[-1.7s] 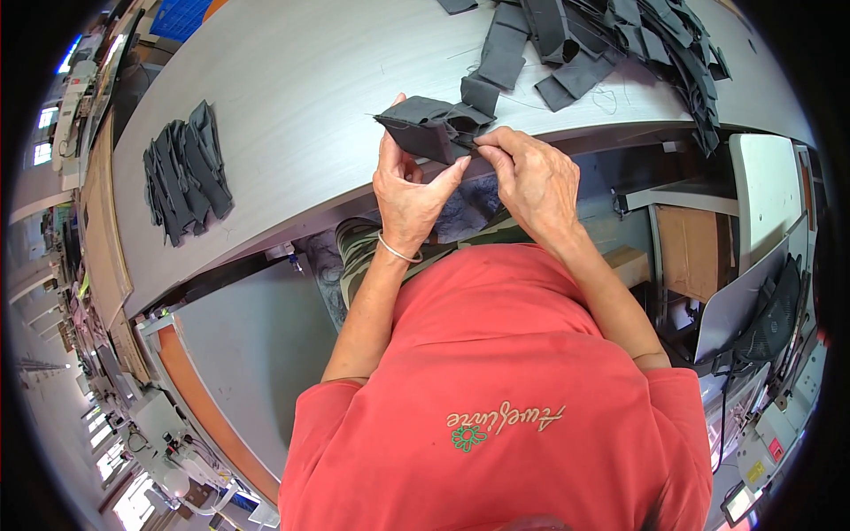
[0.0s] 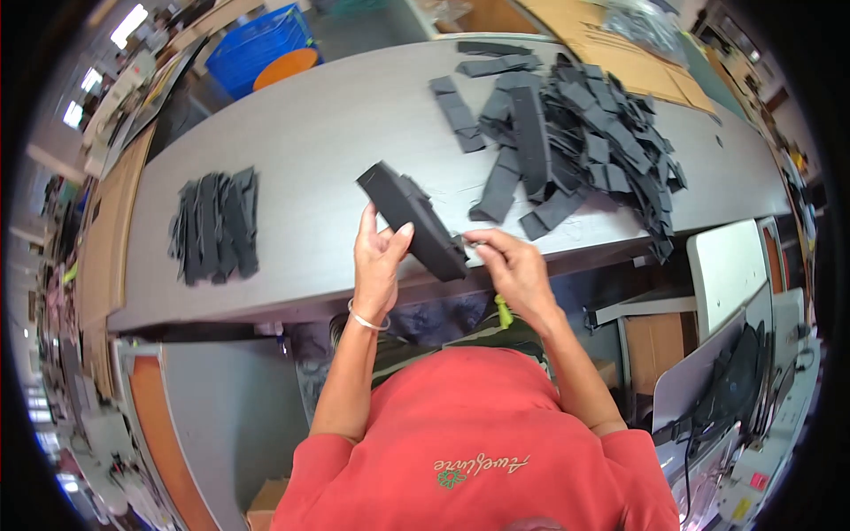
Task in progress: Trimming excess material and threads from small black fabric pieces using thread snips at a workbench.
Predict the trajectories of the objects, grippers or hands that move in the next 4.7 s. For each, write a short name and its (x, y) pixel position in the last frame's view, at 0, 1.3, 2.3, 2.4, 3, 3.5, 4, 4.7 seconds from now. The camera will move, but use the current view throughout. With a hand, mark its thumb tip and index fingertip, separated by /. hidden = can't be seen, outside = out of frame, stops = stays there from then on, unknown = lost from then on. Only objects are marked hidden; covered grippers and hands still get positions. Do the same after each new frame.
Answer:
black sewn fabric strip: (413, 220) (428, 269) (447, 309) (449, 308) (427, 289) (449, 291) (450, 297) (444, 322)
thread snips with yellow-green cord: (475, 244) (448, 243) (473, 251) (469, 252) (450, 237) (462, 216) (461, 227) (502, 255)
left hand: (411, 228)/(385, 197) (422, 255)/(411, 226) (455, 284)/(463, 249) (452, 281)/(465, 255) (411, 262)/(423, 241) (447, 272)/(448, 234) (451, 291)/(448, 243) (442, 295)/(457, 274)
right hand: (481, 247)/(470, 236) (465, 246)/(451, 235) (480, 247)/(468, 241) (481, 250)/(468, 244) (440, 237)/(437, 236) (456, 221)/(454, 216) (454, 231)/(455, 225) (483, 266)/(480, 272)

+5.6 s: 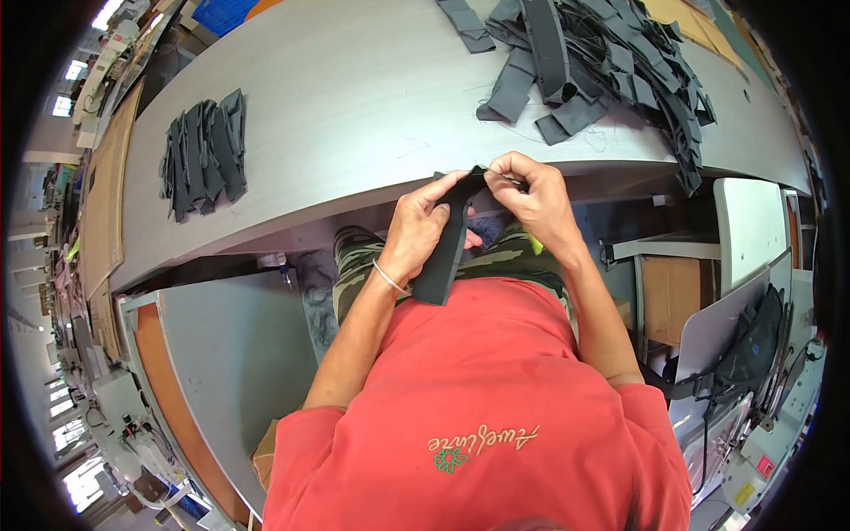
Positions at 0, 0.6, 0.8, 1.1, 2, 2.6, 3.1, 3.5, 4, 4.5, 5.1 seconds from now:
black sewn fabric strip: (449, 235) (448, 226) (449, 222) (460, 215) (496, 226) (488, 219) (483, 222) (502, 201) (487, 202) (467, 192) (443, 184)
thread snips with yellow-green cord: (511, 181) (509, 167) (507, 169) (516, 173) (537, 165) (535, 174) (555, 183) hidden hidden hidden (498, 201)
left hand: (449, 210)/(464, 174) (444, 209)/(465, 173) (440, 206)/(468, 172) (454, 208)/(478, 181) (512, 184)/(526, 165) (500, 177)/(509, 173) (497, 190)/(504, 184) (488, 189)/(494, 187) (481, 175)/(484, 170) (470, 163)/(473, 159) (445, 168)/(446, 149)
right hand: (498, 184)/(495, 178) (504, 167)/(498, 158) (501, 166)/(497, 164) (500, 193)/(503, 158) (536, 175)/(546, 166) (527, 178)/(524, 168) (549, 194)/(551, 169) (540, 200)/(523, 188) (528, 187)/(517, 177) (496, 205)/(477, 192) (499, 202)/(485, 181)

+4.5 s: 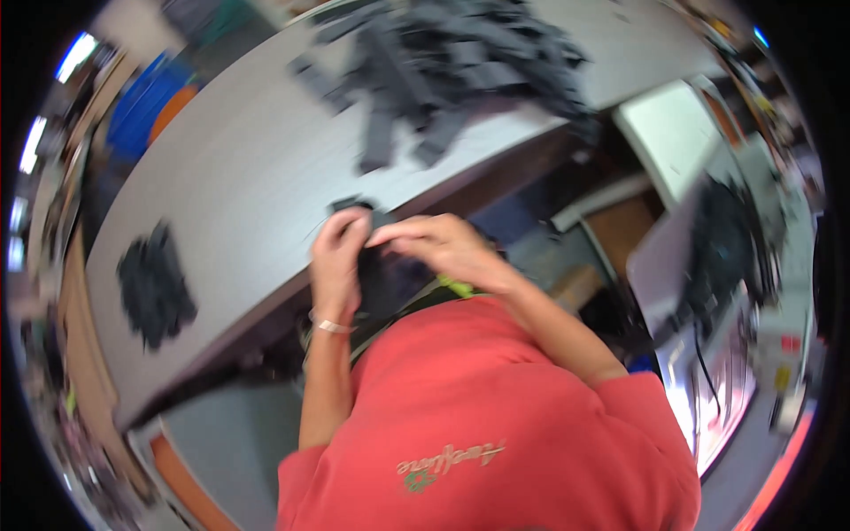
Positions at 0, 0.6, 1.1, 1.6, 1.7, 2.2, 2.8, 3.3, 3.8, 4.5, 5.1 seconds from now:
black sewn fabric strip: (369, 246) (344, 249) (343, 247) (345, 246) (345, 247) (343, 249) (342, 252) (347, 258) (353, 252) (344, 249) (360, 251)
thread snips with yellow-green cord: hidden (392, 245) (385, 249) (388, 248) (389, 247) (387, 246) (387, 246) (385, 245) (375, 240) hidden hidden
left hand: (360, 219)/(364, 214) (338, 235)/(335, 217) stops
right hand: (397, 246)/(377, 242) (393, 245)/(374, 232) (379, 252)/(367, 243) (382, 249)/(371, 243) (382, 248)/(372, 244) (380, 249)/(371, 244) (380, 248)/(369, 244) (377, 251)/(364, 244) (370, 241)/(361, 235) (357, 250)/(351, 243) (365, 224)/(358, 216)

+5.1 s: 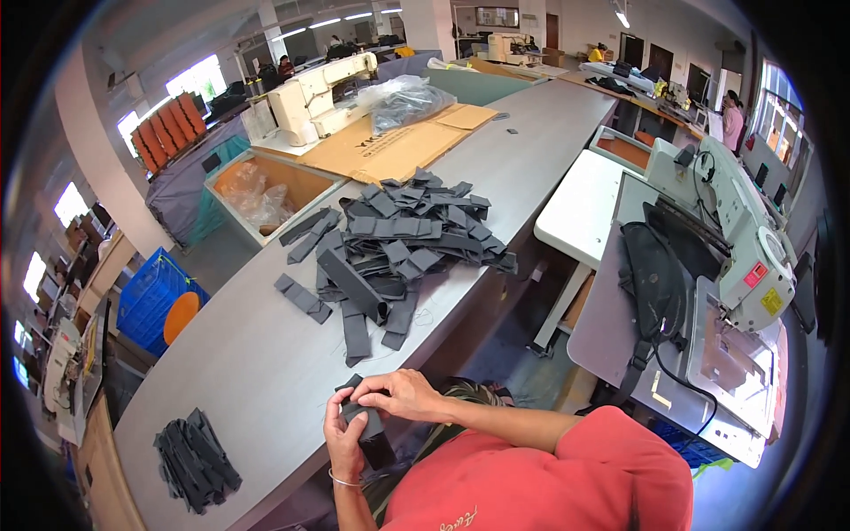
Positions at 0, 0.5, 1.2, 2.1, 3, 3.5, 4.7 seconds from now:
black sewn fabric strip: (364, 419) (360, 423) (320, 426) (330, 421) (322, 418) (340, 410) (345, 425)
thread snips with yellow-green cord: hidden (365, 381) (351, 395) (351, 396) (379, 440) (352, 371) (338, 401)
left hand: (364, 415)/(353, 393) (346, 421)/(354, 406) (324, 431)/(308, 402) (333, 426)/(321, 397) (328, 424)/(315, 398) (350, 424)/(318, 389) (331, 422)/(342, 424)
right hand: (362, 399)/(356, 395) (361, 389)/(345, 387) (347, 408)/(336, 397) (347, 403)/(340, 396) (376, 453)/(364, 452) (332, 388)/(331, 383) (346, 397)/(330, 396)

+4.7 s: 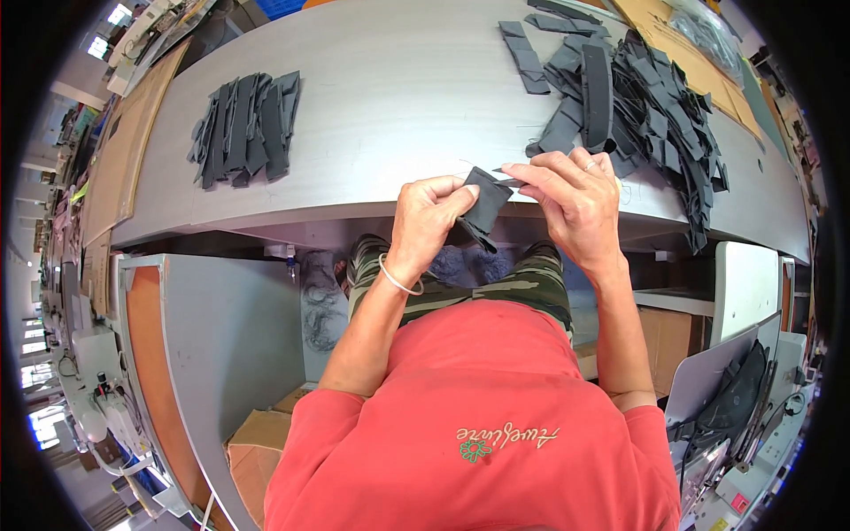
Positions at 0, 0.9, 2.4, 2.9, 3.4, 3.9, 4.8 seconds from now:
black sewn fabric strip: (481, 207) (476, 207) (466, 165) (467, 163) (471, 170) (480, 174) (481, 173)
thread snips with yellow-green cord: (515, 181) (530, 195) (523, 212) (522, 207) (526, 208) (504, 212) (508, 216)
left hand: (472, 190)/(476, 202) (471, 183)/(471, 207) (477, 199)/(455, 188) (478, 195)/(457, 186) (482, 198)/(460, 188) (484, 209)/(470, 195) (463, 186)/(467, 169)
right hand: (526, 186)/(514, 168) (544, 198)/(532, 186) (521, 216)/(513, 201) (525, 210)/(517, 198) (522, 210)/(516, 199) (508, 216)/(502, 202) (499, 222)/(492, 206)

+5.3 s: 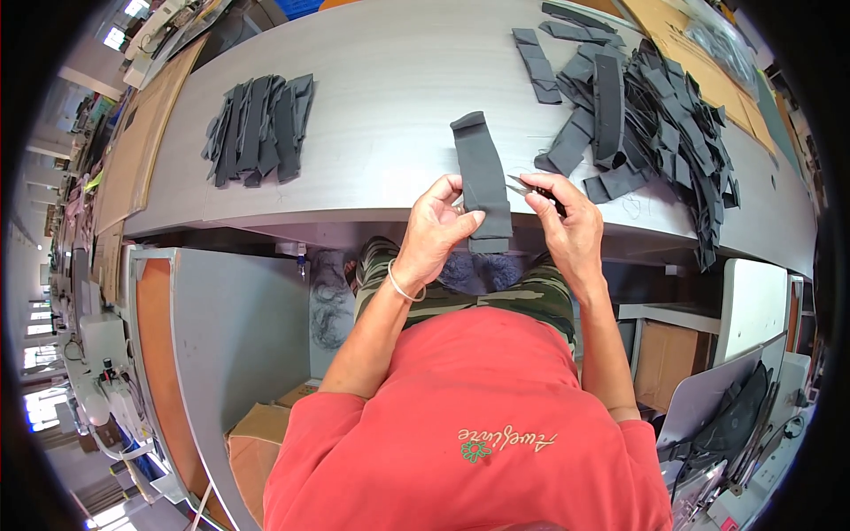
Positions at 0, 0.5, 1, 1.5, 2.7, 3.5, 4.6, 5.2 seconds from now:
black sewn fabric strip: (483, 183) (496, 185) (501, 190) (501, 167) (493, 179) (480, 177) (407, 137) (261, 115)
thread snips with yellow-green cord: (537, 194) (530, 197) (524, 195) (525, 192) (528, 201) (525, 191) (577, 182) (555, 185)
left hand: (482, 215)/(479, 183) (495, 228)/(495, 193) (498, 238)/(499, 209) (465, 173)/(448, 145) (501, 178)/(488, 165) (486, 179)/(480, 161) (396, 138)/(412, 122) (276, 110)/(245, 105)
right hand: (529, 197)/(528, 180) (523, 203)/(525, 184) (512, 199)/(510, 185) (504, 208)/(512, 160) (533, 201)/(528, 196) (507, 201)/(506, 195) (568, 181)/(565, 165) (550, 187)/(549, 172)

